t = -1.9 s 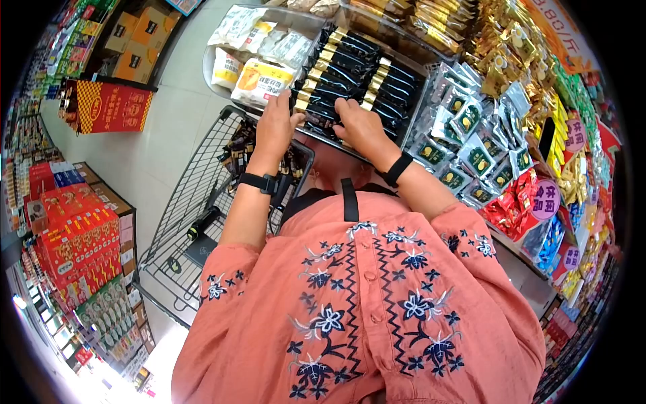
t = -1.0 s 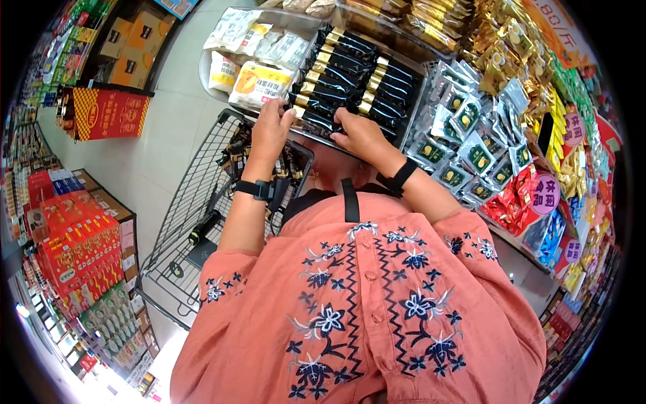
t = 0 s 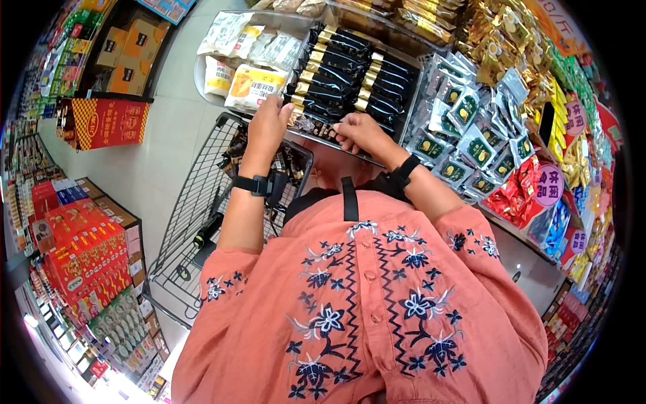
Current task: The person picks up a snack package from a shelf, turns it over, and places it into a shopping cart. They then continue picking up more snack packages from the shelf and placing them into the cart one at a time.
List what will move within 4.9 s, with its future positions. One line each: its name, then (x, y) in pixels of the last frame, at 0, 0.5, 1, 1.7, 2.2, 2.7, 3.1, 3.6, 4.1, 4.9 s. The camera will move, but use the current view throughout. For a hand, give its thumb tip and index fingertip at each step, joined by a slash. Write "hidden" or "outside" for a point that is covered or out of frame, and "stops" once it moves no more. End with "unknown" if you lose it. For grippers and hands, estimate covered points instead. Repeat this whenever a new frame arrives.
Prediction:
left hand: (291, 105)/(279, 105) (284, 107)/(282, 113) (288, 114)/(280, 114) (291, 123)/(280, 105) (291, 124)/(281, 107) (288, 127)/(287, 110) (289, 125)/(289, 109) (286, 123)/(284, 108) (284, 127)/(285, 112) (256, 131)/(249, 119)
right hand: (335, 127)/(338, 132) (337, 123)/(340, 130) (334, 123)/(339, 131) (329, 128)/(340, 126) (329, 131)/(345, 127) (334, 132)/(348, 120) (333, 130)/(348, 118) (335, 127)/(348, 116) (333, 132)/(343, 128) (339, 129)/(341, 129)

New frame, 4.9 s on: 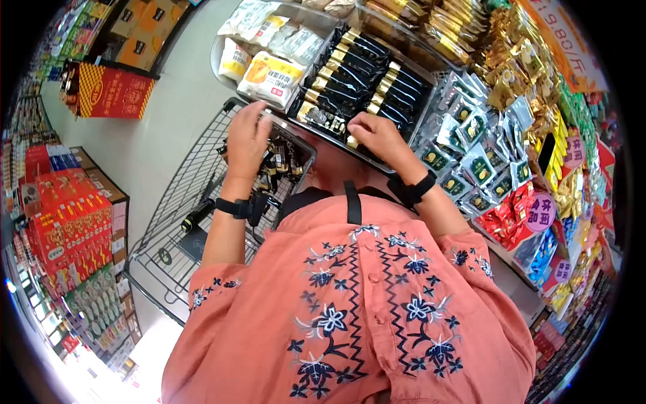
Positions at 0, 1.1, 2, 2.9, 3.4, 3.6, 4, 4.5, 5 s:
black and gold snack packet: hidden hidden hidden (281, 171) (256, 157) (328, 147) (409, 159) (423, 158) (422, 157)
left hand: (270, 118)/(265, 105) (302, 130)/(293, 109) (278, 150)/(271, 136) (275, 170)/(272, 171) (224, 167)/(224, 165) (281, 155)/(281, 151) (359, 149)/(357, 132) (414, 163)/(376, 117) (407, 160)/(385, 121)
right hand: (351, 129)/(353, 129) (341, 137)/(343, 134) (305, 166)/(306, 165) (324, 170)/(323, 169) (366, 165)/(358, 157) (401, 158)/(382, 140) (442, 159)/(430, 155) (445, 165)/(435, 149) (446, 162)/(435, 146)

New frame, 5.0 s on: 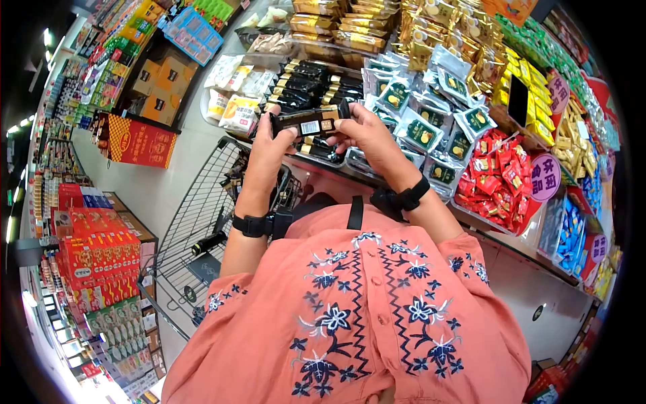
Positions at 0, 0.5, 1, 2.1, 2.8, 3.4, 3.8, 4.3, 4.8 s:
black and gold snack packet: (308, 122) (315, 99) (311, 85) (344, 59) (354, 73) stops
left hand: (293, 129)/(283, 110) (282, 107)/(279, 80) (282, 87)/(288, 86) (337, 65)/(334, 52) (352, 73)/(358, 69) (346, 74)/(354, 67) (259, 66)/(254, 60) (242, 183)/(244, 186) (282, 186)/(274, 186)
right hand: (337, 121)/(334, 115) (343, 99)/(342, 89) (346, 76)/(332, 91) (327, 101)/(325, 107) (328, 106)/(326, 112) (325, 108)/(324, 115) (313, 116)/(312, 122) (263, 176)/(259, 174) (266, 180)/(265, 175)

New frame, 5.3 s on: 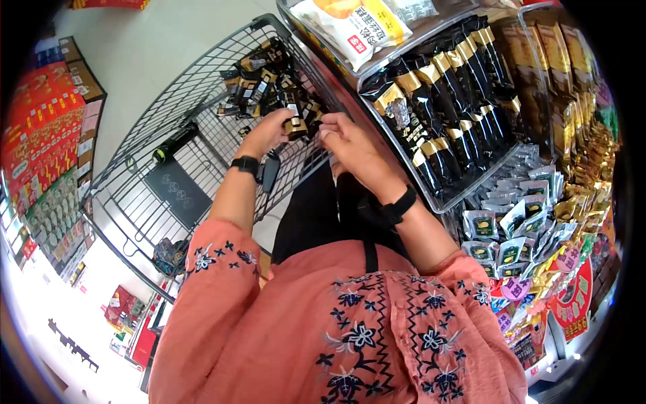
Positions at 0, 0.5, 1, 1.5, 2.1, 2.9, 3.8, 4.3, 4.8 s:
black and gold snack packet: (293, 114) (316, 125) (458, 151) (476, 164) (472, 162) (528, 113) (510, 120) (508, 119) (514, 126)
left hand: (291, 110)/(298, 115) (316, 153)/(332, 124) (452, 191)/(441, 143) (484, 208)/(476, 188) (485, 193)/(476, 160) (535, 133)/(545, 115) (512, 127)/(530, 130) (507, 122)/(535, 126) (517, 131)/(545, 129)
right hand: (324, 132)/(322, 121) (401, 141)/(368, 123) (518, 208)/(515, 175) (523, 224)/(527, 192) (520, 220)/(521, 195) (517, 203)/(505, 174) (511, 157)/(506, 139) (504, 143)/(504, 129) (507, 145)/(501, 130)

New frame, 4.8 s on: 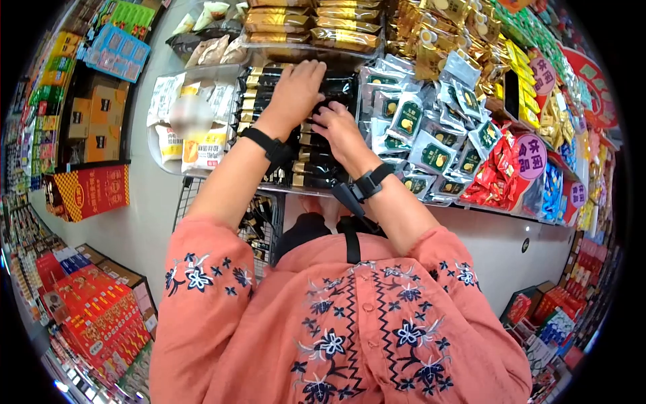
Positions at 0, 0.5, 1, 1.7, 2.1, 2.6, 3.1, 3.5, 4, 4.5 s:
black and gold snack packet: hidden hidden hidden (235, 203) (212, 221) (236, 209) (265, 192) (267, 198) (283, 172) (323, 109)
left hand: (319, 93)/(325, 64) (193, 206)/(195, 206) (243, 216)/(235, 211) (242, 201)/(235, 198) (201, 225)/(203, 217) (198, 211)/(205, 194) (256, 215)/(253, 200) (262, 218)/(260, 203) (279, 191)/(272, 173) (314, 118)/(316, 99)
right hand: (322, 109)/(327, 101) (268, 193)/(271, 201) (259, 223)/(260, 227) (259, 219)/(260, 223) (241, 214)/(241, 214) (244, 206)/(241, 200) (272, 155)/(267, 155) (266, 157)/(261, 159) (299, 145)/(293, 143) (340, 157)/(334, 145)

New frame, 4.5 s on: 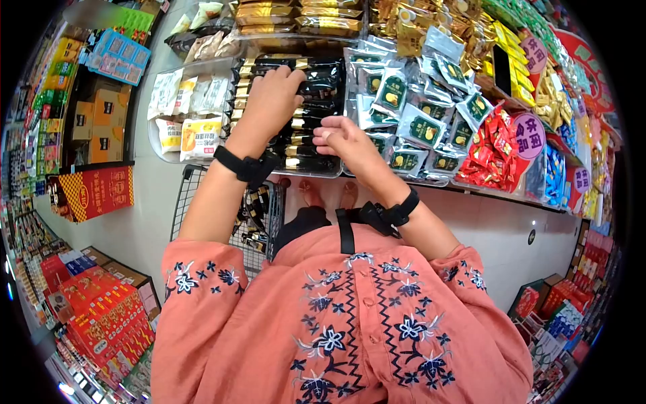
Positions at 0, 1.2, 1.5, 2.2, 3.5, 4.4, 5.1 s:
black and gold snack packet: (309, 89) (321, 82) (321, 82) (327, 83) (315, 88) (315, 88) hidden
left hand: (300, 97)/(301, 79) (308, 84)/(313, 75) (307, 90)/(313, 75) (322, 91)/(329, 74) (241, 129)/(227, 115) (224, 221)/(222, 222) (255, 214)/(247, 216)
right hand: (326, 132)/(322, 123) (315, 134)/(311, 129) (313, 138)/(308, 133) (321, 144)/(315, 140) (295, 167)/(289, 159) (218, 202)/(211, 197) (251, 211)/(249, 205)

